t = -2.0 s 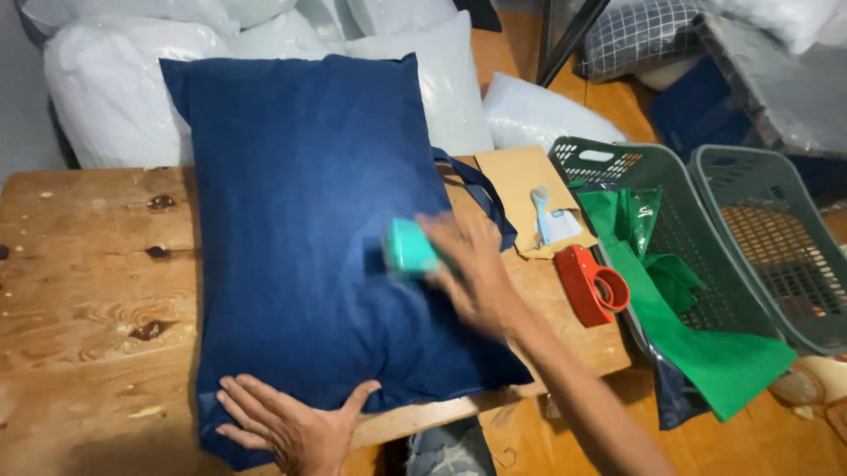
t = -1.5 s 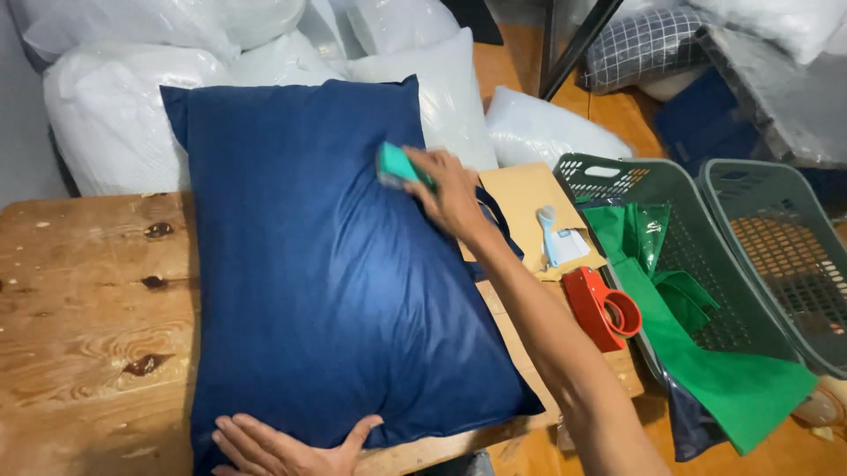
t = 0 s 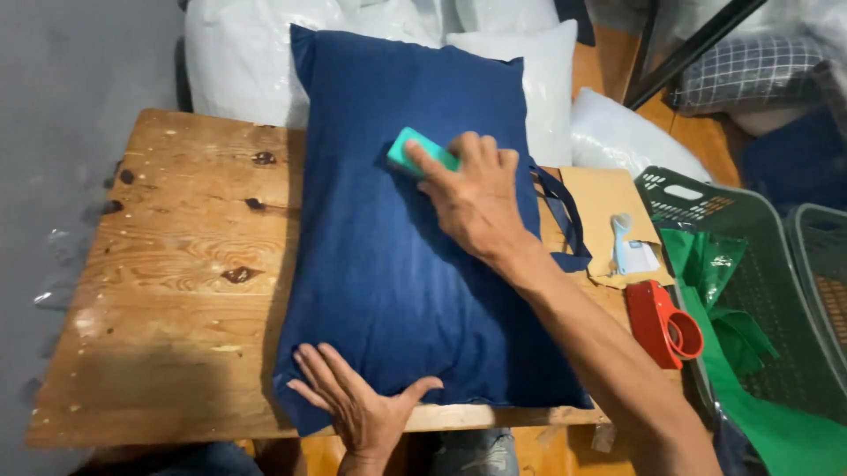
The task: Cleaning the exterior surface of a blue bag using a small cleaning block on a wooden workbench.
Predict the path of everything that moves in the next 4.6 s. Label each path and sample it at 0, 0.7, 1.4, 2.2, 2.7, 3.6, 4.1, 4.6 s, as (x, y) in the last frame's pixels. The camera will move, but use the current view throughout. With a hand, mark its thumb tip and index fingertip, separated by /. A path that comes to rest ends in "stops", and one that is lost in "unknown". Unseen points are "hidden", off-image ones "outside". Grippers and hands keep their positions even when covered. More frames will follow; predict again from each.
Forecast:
stuffed navy blue bag: (417, 225) (417, 225) (417, 225) (417, 225) (417, 225) (392, 264) (392, 273) (402, 253)
teal cleaning block: (423, 156) (309, 327) (315, 305) (454, 75) (443, 274) (528, 258) (541, 313) (589, 233)
left hand: (440, 383)/(320, 350) (435, 443)/(396, 363) (396, 370)/(397, 351) (432, 402)/(401, 346) (430, 377)/(401, 345) (262, 367)/(255, 346) (418, 331)/(320, 235) (433, 350)/(362, 241)
right hand: (425, 181)/(408, 147) (321, 345)/(287, 332) (333, 319)/(292, 315) (453, 94)/(441, 69) (455, 295)/(428, 278) (517, 266)/(544, 242) (526, 344)/(549, 300) (589, 241)/(604, 219)

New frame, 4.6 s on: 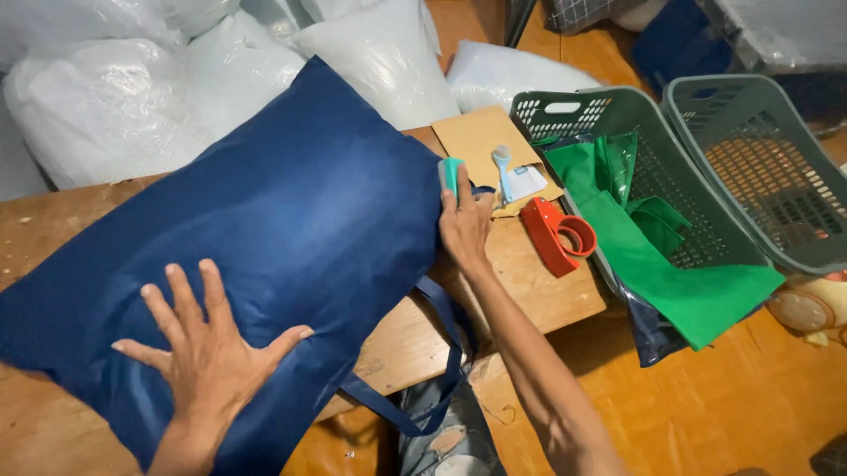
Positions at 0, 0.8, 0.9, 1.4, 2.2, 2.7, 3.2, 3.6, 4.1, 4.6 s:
teal cleaning block: (453, 180) (351, 170) (255, 256) (359, 119) (190, 209) (153, 236) (134, 228) (276, 62) (328, 90) (215, 229)
left hand: (308, 334)/(199, 259) (313, 309)/(160, 238) (289, 300)/(151, 232) (318, 310)/(171, 243) (321, 315)/(175, 254) (321, 317)/(181, 260) (329, 322)/(185, 261) (327, 321)/(174, 261) (330, 314)/(181, 255) (324, 319)/(185, 261)
right hand: (451, 188)/(464, 162) (364, 197)/(381, 193) (270, 289)/(236, 258) (362, 144)/(358, 104) (211, 235)/(179, 212) (177, 262)/(139, 237) (162, 264)/(118, 233) (293, 78)/(268, 44) (344, 106)/(326, 80) (236, 264)/(191, 243)

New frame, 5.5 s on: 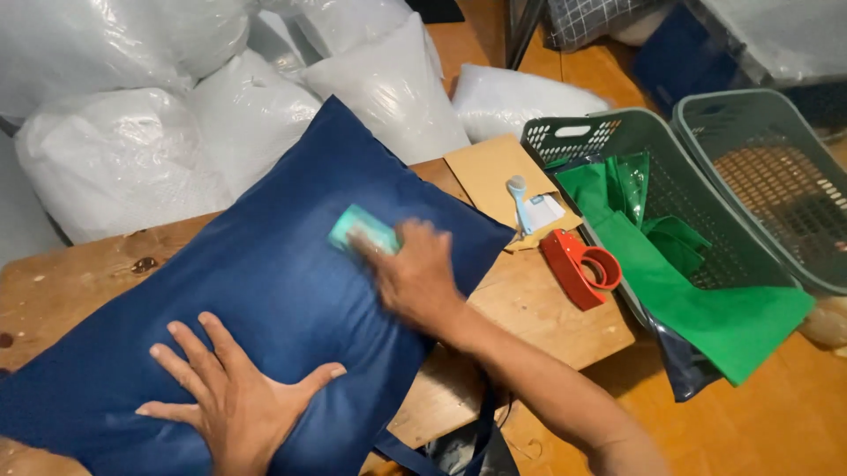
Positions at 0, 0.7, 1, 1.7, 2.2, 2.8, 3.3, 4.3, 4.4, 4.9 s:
stuffed navy blue bag: (249, 307) (249, 307) (249, 307) (249, 307) (249, 307) (247, 299) (243, 297) (240, 262) (235, 270) (249, 269)
teal cleaning block: (365, 234) (451, 217) (413, 323) (388, 301) (471, 201) (457, 320) (421, 333) (373, 426) (365, 425) (379, 427)
left hand: (342, 370)/(195, 315) (343, 363)/(196, 316) (368, 403)/(241, 303) (355, 411)/(255, 307) (363, 430)/(249, 328) (204, 406)/(154, 311) (291, 301)/(190, 275) (295, 281)/(246, 230) (304, 285)/(265, 249) (157, 254)/(154, 272)
right hand: (376, 262)/(353, 232) (452, 236)/(442, 200) (422, 353)/(432, 299) (388, 332)/(378, 305) (467, 218)/(482, 199) (449, 337)/(460, 337) (441, 335)/(424, 318) (385, 444)/(374, 404) (407, 462)/(365, 406) (388, 449)/(374, 407)

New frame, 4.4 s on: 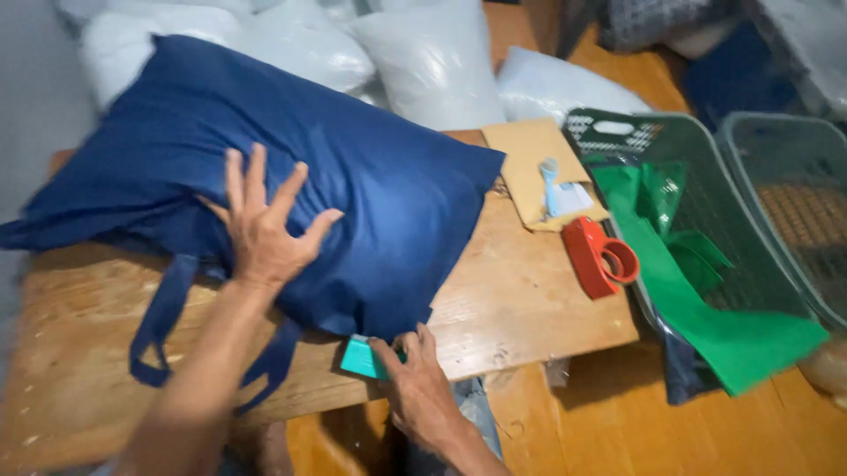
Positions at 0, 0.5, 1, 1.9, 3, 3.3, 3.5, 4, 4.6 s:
stuffed navy blue bag: (275, 185) (287, 188) (320, 161) (311, 192) (317, 191) (319, 197) (320, 196) (319, 192) (311, 193)
teal cleaning block: (369, 357) (383, 359) (324, 351) (327, 398) (416, 272) (420, 256) (391, 339) (345, 368) (331, 359)
left hand: (336, 214)/(307, 170) (207, 155)/(202, 172) (296, 186)/(254, 141) (319, 339)/(318, 349) (340, 366)/(332, 343) (342, 369)/(329, 343) (338, 371)/(327, 353) (338, 380)/(332, 364) (348, 392)/(341, 365)
right hand: (402, 398)/(373, 339) (389, 380)/(382, 340) (333, 376)/(327, 331) (345, 420)/(328, 385) (431, 292)/(434, 275) (432, 259)/(427, 241) (403, 339)/(385, 323) (363, 386)/(333, 353) (345, 384)/(332, 343)

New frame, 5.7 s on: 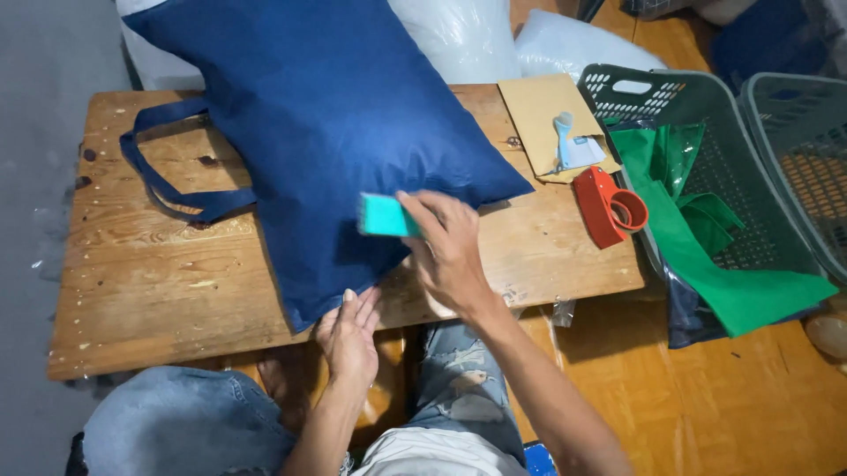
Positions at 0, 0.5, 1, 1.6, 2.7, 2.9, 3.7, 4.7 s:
stuffed navy blue bag: (337, 126) (336, 127) (335, 120) (331, 113) (323, 109) (319, 122) (319, 132) (320, 122)
teal cleaning block: (392, 216) (396, 282) (415, 250) (368, 229) (493, 177) (490, 181) (456, 284) (400, 238)
left hand: (350, 289)/(357, 294) (352, 291)/(357, 295) (353, 292)/(359, 296) (368, 276)/(372, 282) (360, 273)/(358, 293) (312, 274)/(316, 289) (372, 269)/(375, 275) (387, 255)/(385, 262)
right hand: (402, 235)/(401, 195) (419, 287)/(405, 271) (435, 245)/(428, 244) (371, 250)/(384, 226) (481, 185)/(501, 152) (482, 193)/(512, 147) (480, 279)/(466, 275) (402, 259)/(412, 232)

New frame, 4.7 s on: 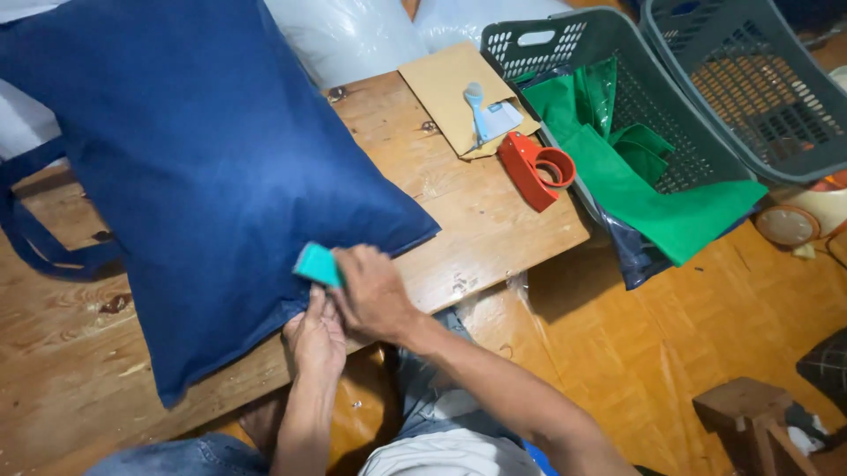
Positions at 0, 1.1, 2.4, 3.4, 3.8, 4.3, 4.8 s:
stuffed navy blue bag: (205, 165) (202, 157) (206, 142) stops
teal cleaning block: (322, 266) (392, 193) (397, 212) (398, 259) (397, 262) (455, 226) (336, 262)
left hand: (323, 281)/(324, 289) (361, 264)/(360, 278) (330, 215)/(286, 145) (329, 215)/(285, 140) (330, 209)/(285, 142) (327, 208)/(285, 137) (265, 175)/(263, 147)
right hand: (330, 287)/(333, 255) (378, 210)/(393, 170) (391, 225)/(387, 197) (398, 273)/(399, 254) (382, 280)/(395, 262) (453, 243)/(457, 218) (352, 266)/(340, 243)

